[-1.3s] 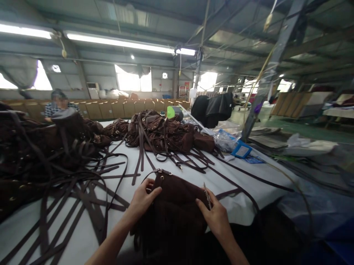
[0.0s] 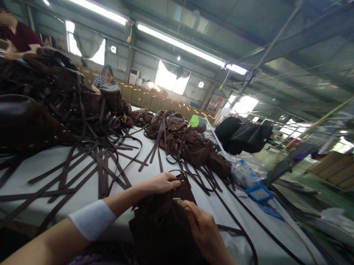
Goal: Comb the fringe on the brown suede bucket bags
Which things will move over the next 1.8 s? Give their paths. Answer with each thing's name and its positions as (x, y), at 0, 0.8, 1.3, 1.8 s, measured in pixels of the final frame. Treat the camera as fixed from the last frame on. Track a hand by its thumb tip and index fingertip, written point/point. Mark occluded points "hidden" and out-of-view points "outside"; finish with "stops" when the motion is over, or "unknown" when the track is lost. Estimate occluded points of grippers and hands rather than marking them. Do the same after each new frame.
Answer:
brown suede fringed bucket bag: (163, 221) (156, 214) (167, 208) (172, 188)
pale comb: (181, 204) (169, 191) (182, 201) (197, 211)
left hand: (181, 183)/(176, 189) (178, 180)/(171, 189) (170, 167)/(167, 175) (180, 176)/(173, 179)
right hand: (187, 209)/(178, 203) (177, 197)/(167, 186) unknown

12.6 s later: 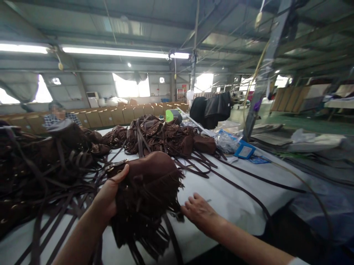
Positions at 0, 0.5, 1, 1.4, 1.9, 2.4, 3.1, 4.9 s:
brown suede fringed bucket bag: hidden (158, 202) (159, 204) (153, 214) (156, 214) (164, 209) (163, 208) (150, 213)
pale comb: hidden (219, 243) (211, 264) (203, 237) (196, 235) (206, 253) (188, 236) (192, 211)
right hand: (187, 211)/(185, 212) (229, 243)/(218, 241) outside (199, 224)/(198, 235) (195, 233)/(186, 226) (207, 255)/(202, 242) (197, 236)/(188, 237) (196, 215)/(190, 209)

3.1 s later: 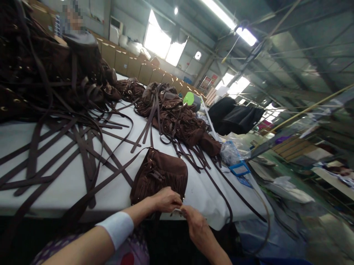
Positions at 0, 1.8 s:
pale comb: (179, 211) (195, 197)
left hand: (181, 209)/(179, 209) (157, 158)/(160, 161)
right hand: (187, 214)/(178, 211) (198, 202)/(194, 194)

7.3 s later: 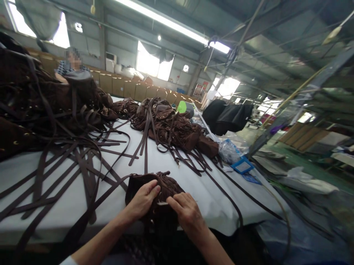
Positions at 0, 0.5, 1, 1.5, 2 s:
brown suede fringed bucket bag: (155, 199) (157, 195) (158, 192) (161, 204) (167, 197)
pale comb: (165, 204) (210, 257) (202, 240) (191, 211) (172, 207)
right hand: (174, 204)/(166, 200) (223, 264)/(209, 255) (205, 232)/(201, 226) (198, 229)/(196, 211) (174, 221)/(175, 201)

